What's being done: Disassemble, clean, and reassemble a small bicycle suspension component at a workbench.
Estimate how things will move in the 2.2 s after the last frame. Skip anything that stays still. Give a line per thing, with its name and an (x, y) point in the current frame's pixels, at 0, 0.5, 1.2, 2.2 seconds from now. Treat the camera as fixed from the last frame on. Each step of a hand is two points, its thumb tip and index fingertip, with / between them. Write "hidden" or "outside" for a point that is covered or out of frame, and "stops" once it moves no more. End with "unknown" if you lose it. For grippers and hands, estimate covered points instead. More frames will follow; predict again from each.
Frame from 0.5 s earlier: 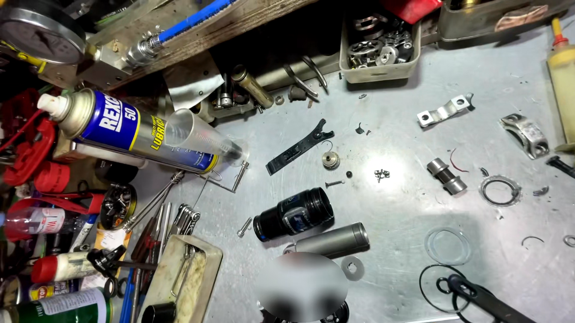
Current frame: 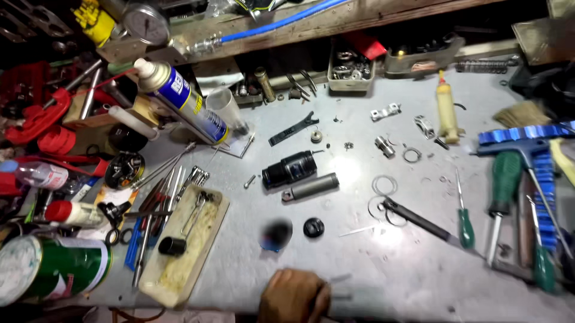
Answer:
thin metal rod: (334, 280) outside hidden (334, 296)
left hand: (325, 288)/(320, 291) outside outside (326, 302)/(327, 295)

